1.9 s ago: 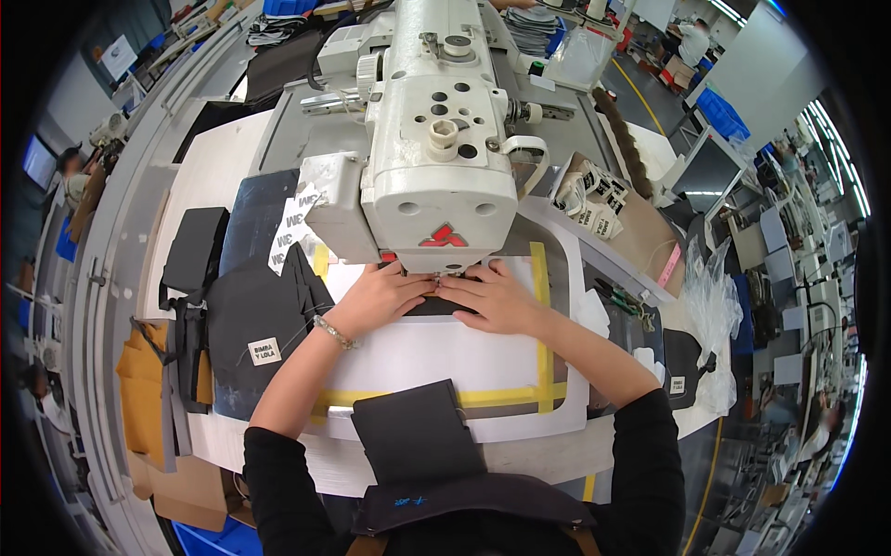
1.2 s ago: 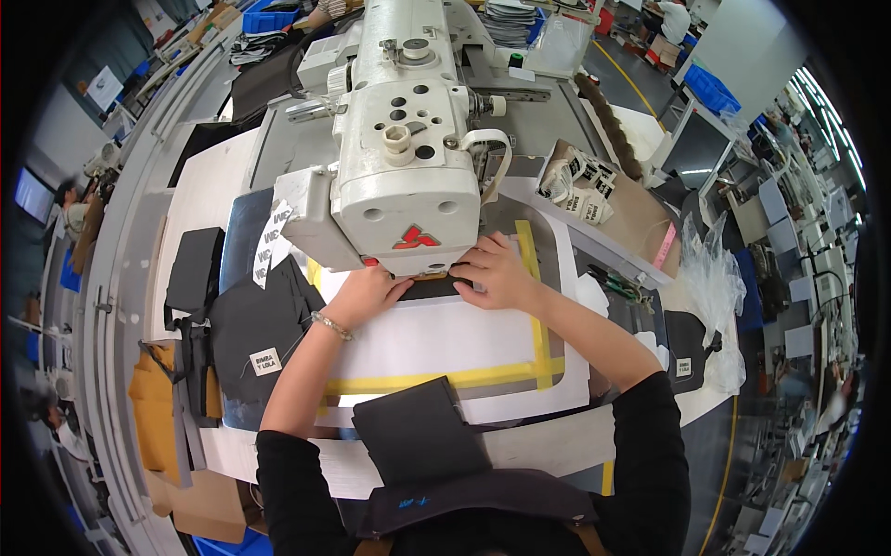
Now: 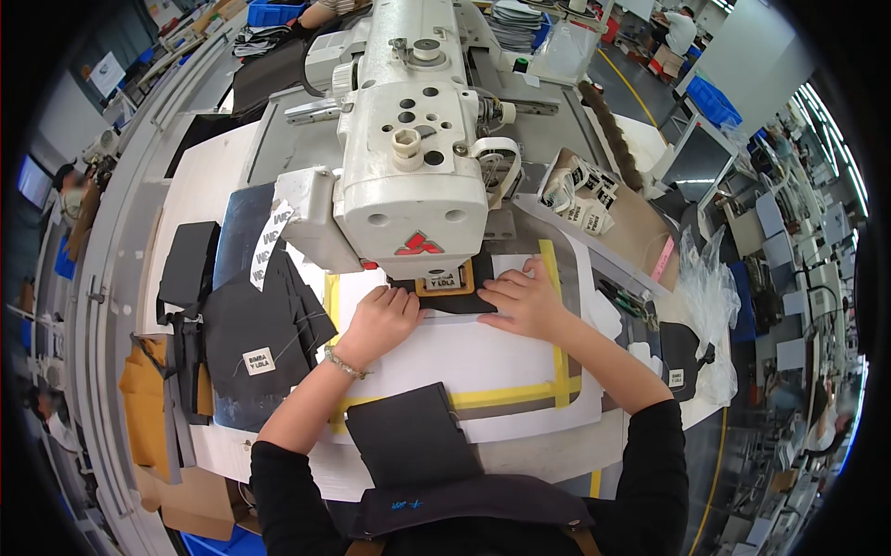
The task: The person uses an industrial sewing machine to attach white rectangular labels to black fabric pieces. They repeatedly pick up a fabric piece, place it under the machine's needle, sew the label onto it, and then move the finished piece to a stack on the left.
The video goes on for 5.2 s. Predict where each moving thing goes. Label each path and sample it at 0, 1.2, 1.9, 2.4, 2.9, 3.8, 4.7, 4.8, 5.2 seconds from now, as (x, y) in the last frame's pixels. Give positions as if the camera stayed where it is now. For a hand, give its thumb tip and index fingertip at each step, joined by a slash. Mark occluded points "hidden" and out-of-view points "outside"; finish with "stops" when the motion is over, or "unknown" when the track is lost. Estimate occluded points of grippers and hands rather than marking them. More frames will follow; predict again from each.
black fabric piece with sewn label: (448, 289) (443, 330) (416, 339) (404, 381) (407, 398) (255, 332) stops
thread snips: (628, 302) hidden (604, 295) (458, 311) (452, 310) (597, 282) (631, 303) stops
left hand: (410, 312)/(408, 306) (400, 382)/(410, 371) (398, 401)/(414, 394) (435, 443)/(452, 433) (424, 446)/(443, 435) (226, 375)/(211, 359) (428, 341)/(432, 338) (433, 341)/(440, 337) (422, 343)/(426, 339)
right hand: (485, 318)/(487, 296) (585, 315)/(591, 289) (616, 308)/(609, 276) (472, 315)/(445, 294) (464, 319)/(456, 303) (600, 289)/(604, 271) (584, 217)/(592, 204) (584, 216)/(593, 204) (615, 322)/(617, 313)

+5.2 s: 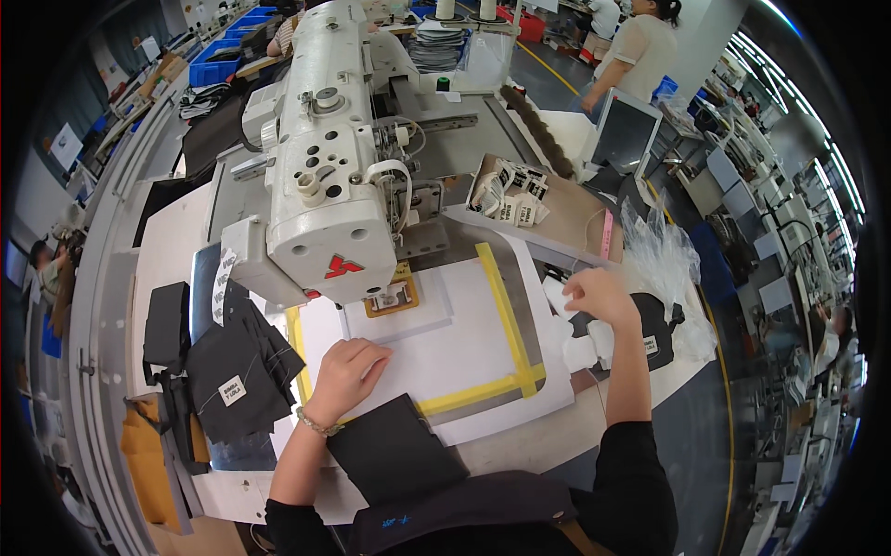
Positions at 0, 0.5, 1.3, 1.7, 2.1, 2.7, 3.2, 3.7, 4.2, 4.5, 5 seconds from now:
small stack of white backing pieces: (557, 296) (570, 302) (463, 397) (470, 399) (469, 396) (467, 399) (466, 404) (457, 413) (461, 422) (461, 421) (531, 331)
single thin white backing piece: hidden hidden hidden hidden hidden hidden hidden hidden hidden (443, 436) (387, 378)
small cream printed label: hidden hidden (495, 385) hidden hidden hidden hidden (500, 412) (496, 417) (495, 421) hidden
left hand: (384, 360)/(386, 356) (404, 360)/(407, 355) (447, 405)/(446, 377) (444, 400)/(456, 381) (441, 403)/(451, 388) (445, 402)/(451, 385) (444, 406)/(446, 390) (455, 426)/(456, 402) (444, 416)/(448, 422) (447, 423)/(451, 416) (383, 375)/(376, 365)
right hand: (572, 306)/(572, 297) (581, 314)/(584, 310) (480, 396)/(472, 389) (475, 398)/(464, 391) (476, 402)/(468, 396) (476, 405)/(467, 395) (472, 408)/(469, 401) (470, 418)/(472, 409) (468, 423)/(466, 412) (467, 420)/(461, 408) (537, 337)/(539, 306)

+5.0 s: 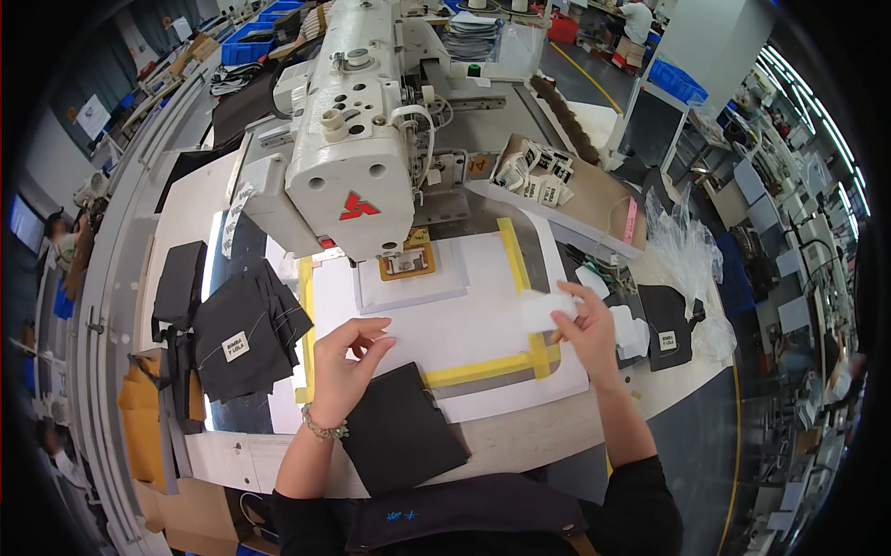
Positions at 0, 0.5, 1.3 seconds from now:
small stack of white backing pieces: (547, 310) (578, 279) (578, 279)
single thin white backing piece: (394, 343) (424, 301) (422, 297)
left hand: (391, 340)/(384, 329) (397, 306)/(401, 297) (415, 336)/(418, 292)
right hand: (552, 317)/(556, 285) (459, 321)/(455, 280) (442, 309)/(433, 289)

